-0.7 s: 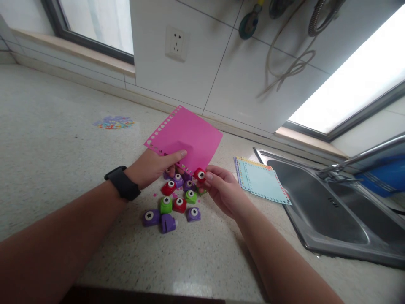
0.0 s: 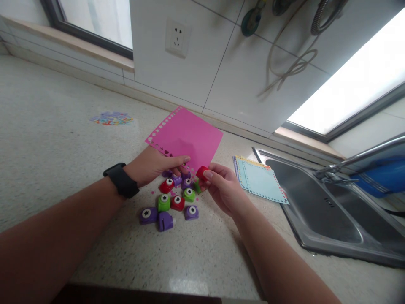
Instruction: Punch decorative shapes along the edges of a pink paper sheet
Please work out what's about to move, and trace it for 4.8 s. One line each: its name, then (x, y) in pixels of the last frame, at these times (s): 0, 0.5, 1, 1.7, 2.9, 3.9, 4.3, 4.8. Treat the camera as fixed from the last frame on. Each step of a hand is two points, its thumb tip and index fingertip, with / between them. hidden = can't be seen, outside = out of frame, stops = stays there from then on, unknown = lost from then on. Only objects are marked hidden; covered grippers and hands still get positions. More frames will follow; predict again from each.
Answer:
pink paper sheet: (186, 139) (185, 138) (186, 139) (187, 139) (189, 142) (194, 162) (199, 159) (190, 150)
red craft punch: (202, 174) (203, 174) (202, 174) (202, 175) (204, 179) (205, 179) (210, 177) (210, 172)
left hand: (191, 159)/(186, 164) (192, 160)/(188, 162) (193, 161)/(189, 162) (193, 161)/(190, 163) (196, 164)/(193, 162) (209, 197)/(219, 180) (212, 179)/(216, 181) (202, 153)/(207, 163)
right hand: (202, 172)/(201, 173) (202, 171)/(200, 174) (202, 172)/(200, 174) (201, 173)/(202, 176) (201, 179)/(204, 179) (197, 185)/(200, 172) (200, 183)/(200, 172) (213, 170)/(211, 170)

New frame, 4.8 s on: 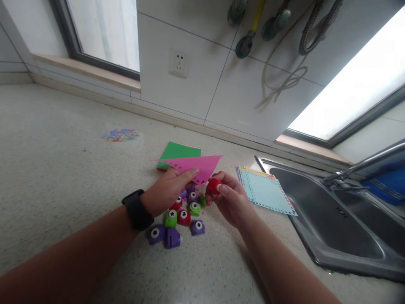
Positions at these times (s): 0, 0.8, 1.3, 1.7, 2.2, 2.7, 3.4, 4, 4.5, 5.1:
pink paper sheet: (195, 166) (209, 178) (213, 163) (215, 159) (216, 160) (219, 158) (217, 157) (216, 157) stops
left hand: (206, 170)/(211, 178) (202, 181)/(209, 186) (199, 177)/(195, 188) (194, 168)/(191, 175) (193, 169)/(192, 171) (197, 178)/(192, 181) (194, 170)/(191, 178) (190, 160)/(191, 176) (193, 168)/(188, 181) (189, 161)/(189, 175)
right hand: (217, 186)/(215, 185) (231, 171)/(226, 183) (232, 173)/(225, 167) (232, 169)/(226, 172) (232, 169)/(224, 168) (234, 168)/(227, 166) (233, 169)/(226, 169) stops

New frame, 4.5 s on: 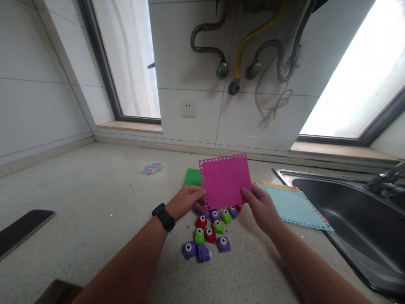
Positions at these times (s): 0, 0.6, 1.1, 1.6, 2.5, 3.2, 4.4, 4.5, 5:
pink paper sheet: (225, 181) (226, 180) (226, 181) (227, 181) (211, 174) (206, 173) (208, 172) stops
green craft punch: (218, 226) (218, 226) (218, 226) (218, 226) (218, 226) (219, 222) (236, 192) (236, 192) (234, 194)
left hand: (210, 190)/(208, 202) (206, 185)/(207, 197) (205, 186)/(208, 194) (206, 187)/(207, 196) (208, 190)/(205, 200) (211, 194)/(210, 187) (213, 195)/(211, 196) stops
right hand: (242, 188)/(237, 187) (242, 188)/(237, 186) (243, 188)/(238, 185) (243, 188)/(238, 186) (232, 195)/(236, 201) (221, 225)/(222, 219) (235, 194)/(234, 186) (234, 195)/(232, 187) (233, 193)/(230, 193)

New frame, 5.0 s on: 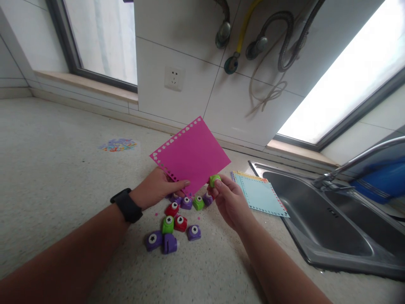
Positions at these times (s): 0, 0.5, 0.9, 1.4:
green craft punch: (215, 181) (204, 189) (197, 194) (195, 195)
left hand: (192, 183)/(190, 181) (193, 185)/(189, 187) (193, 185)/(187, 191) (195, 185)/(190, 191)
right hand: (214, 180)/(210, 179) (204, 187)/(200, 188) (197, 189)/(196, 197) (195, 191)/(193, 195)

